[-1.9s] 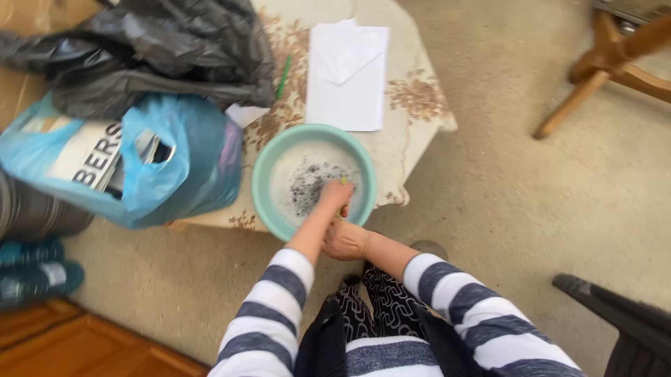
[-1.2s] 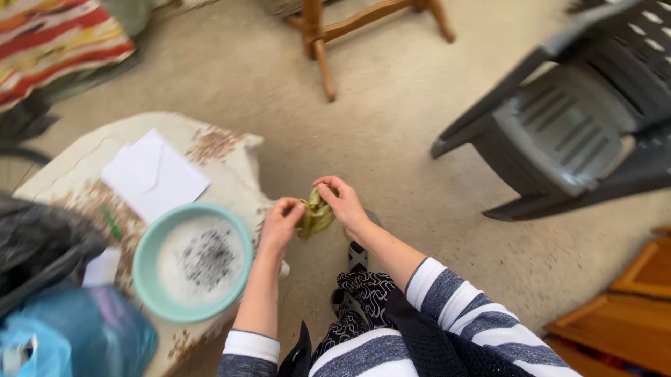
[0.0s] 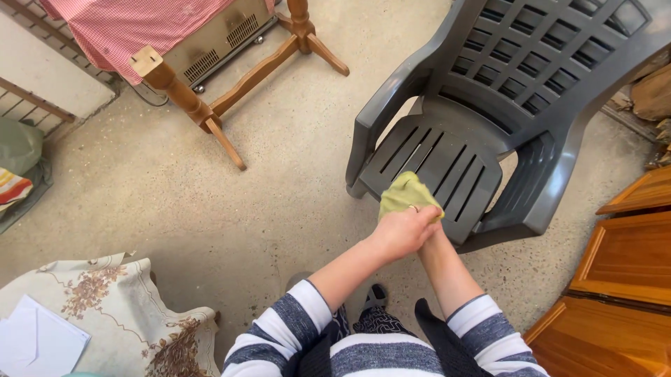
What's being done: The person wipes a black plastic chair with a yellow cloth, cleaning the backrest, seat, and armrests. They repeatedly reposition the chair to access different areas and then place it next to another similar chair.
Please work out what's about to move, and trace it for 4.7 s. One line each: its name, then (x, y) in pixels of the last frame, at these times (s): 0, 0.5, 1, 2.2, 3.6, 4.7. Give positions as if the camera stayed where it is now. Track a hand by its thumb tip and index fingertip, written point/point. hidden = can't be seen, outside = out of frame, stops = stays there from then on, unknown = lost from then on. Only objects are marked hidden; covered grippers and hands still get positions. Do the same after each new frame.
yellow cleaning cloth: (407, 196) (388, 104) (385, 101) (631, 8) (551, 160) outside
left hand: (437, 228)/(436, 216) (350, 132)/(350, 129) (355, 120)/(353, 120) (379, 116)/(362, 112) (383, 112)/(361, 109) (378, 123)/(358, 116)
right hand: (412, 195)/(401, 193) (397, 103)/(395, 101) (381, 91)/(381, 86) (622, 14)/outside (579, 158)/(572, 171) outside

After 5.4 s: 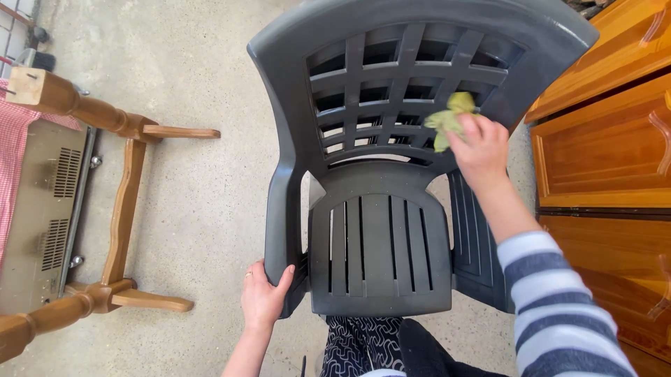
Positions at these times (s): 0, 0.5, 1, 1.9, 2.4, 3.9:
yellow cleaning cloth: (449, 118) (410, 195) (361, 186) (422, 263) (425, 294) (536, 294)
black plastic armchair: (377, 188) (378, 188) (378, 189) (375, 204) stops
right hand: (442, 131)/(447, 133) (394, 190)/(402, 170) (387, 194)/(375, 187) (409, 281)/(402, 266) (416, 311)/(416, 296) (517, 237)/(515, 240)

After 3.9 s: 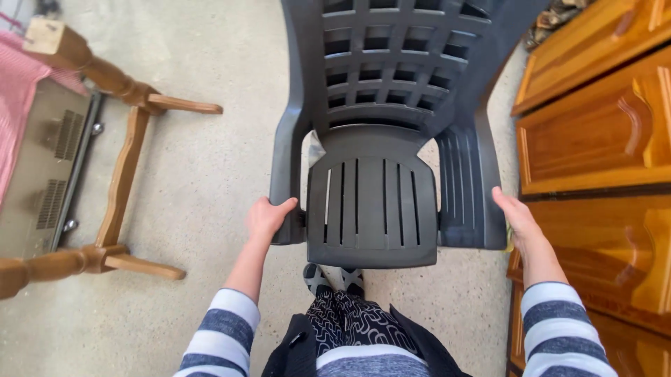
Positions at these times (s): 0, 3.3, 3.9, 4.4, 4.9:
yellow cleaning cloth: (510, 240) hidden outside outside outside
black plastic armchair: (374, 157) outside outside outside outside

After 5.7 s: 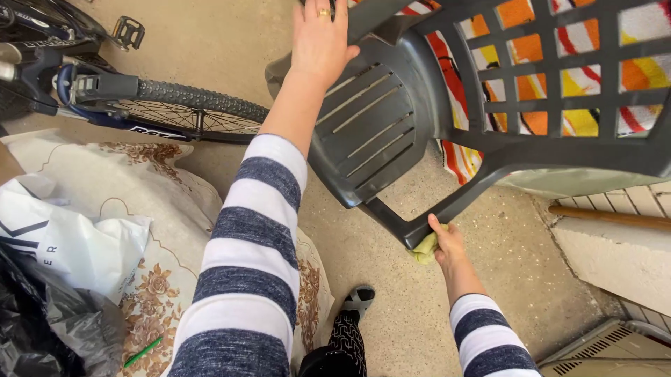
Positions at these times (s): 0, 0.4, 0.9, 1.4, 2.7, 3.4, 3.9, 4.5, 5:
yellow cleaning cloth: (424, 249) (397, 214) (397, 180) (394, 161) outside outside outside outside outside
black plastic armchair: (419, 110) (390, 89) (371, 80) (371, 74) (475, 270) hidden hidden hidden hidden
left hand: (359, 50)/(341, 3) (372, 210)/(377, 178) (380, 184)/(381, 151) (373, 165)/(373, 131) outside outside outside outside outside
right hand: (430, 216)/(435, 218) (397, 174)/(411, 185) (396, 138)/(403, 147) (396, 137)/(405, 140) outside outside outside outside outside

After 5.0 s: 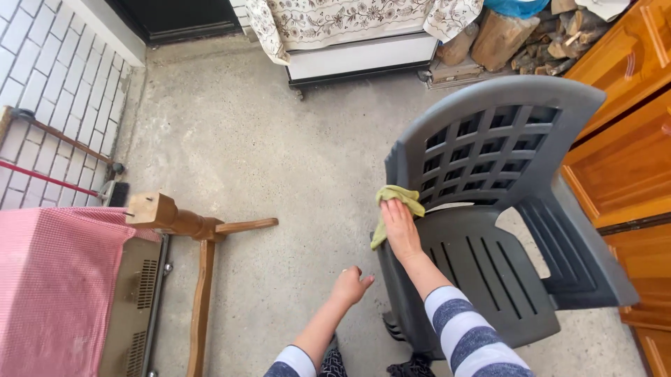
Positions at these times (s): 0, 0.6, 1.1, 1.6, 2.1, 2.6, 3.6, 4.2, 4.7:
yellow cleaning cloth: (394, 207) (407, 140) (552, 103) (497, 109) (460, 141) (500, 156) (576, 139) (556, 199) (614, 296)
left hand: (373, 279)/(359, 277) (396, 257)/(380, 275) (399, 256)/(386, 278) (396, 259)/(383, 280) (398, 260)/(384, 280) (401, 261)/(383, 279) (398, 259)/(382, 278) stops
right hand: (388, 217)/(382, 202) (412, 146)/(399, 135) (567, 94)/(571, 78) (472, 126)/(472, 108) (456, 159)/(450, 150) (483, 170)/(488, 159) (570, 153)/(597, 136) (551, 209)/(565, 194) (608, 307)/(623, 294)

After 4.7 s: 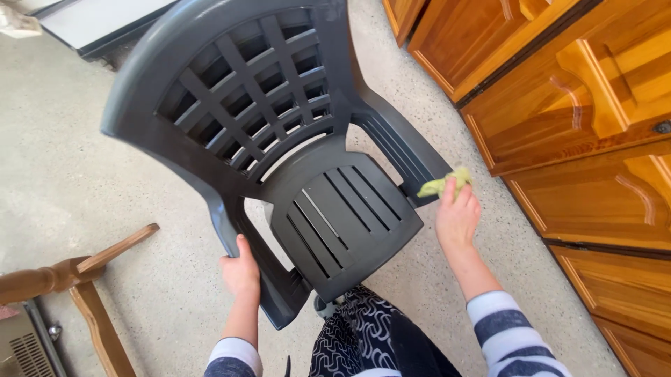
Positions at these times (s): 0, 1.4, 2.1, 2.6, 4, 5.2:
yellow cleaning cloth: (445, 184) (272, 151) (333, 153) (293, 255) (304, 177) (396, 237)
right hand: (443, 195)/(449, 180) (277, 165)/(274, 164) (325, 163)/(331, 143) (301, 268)/(285, 255) (328, 212)/(316, 220) (392, 247)/(394, 232)

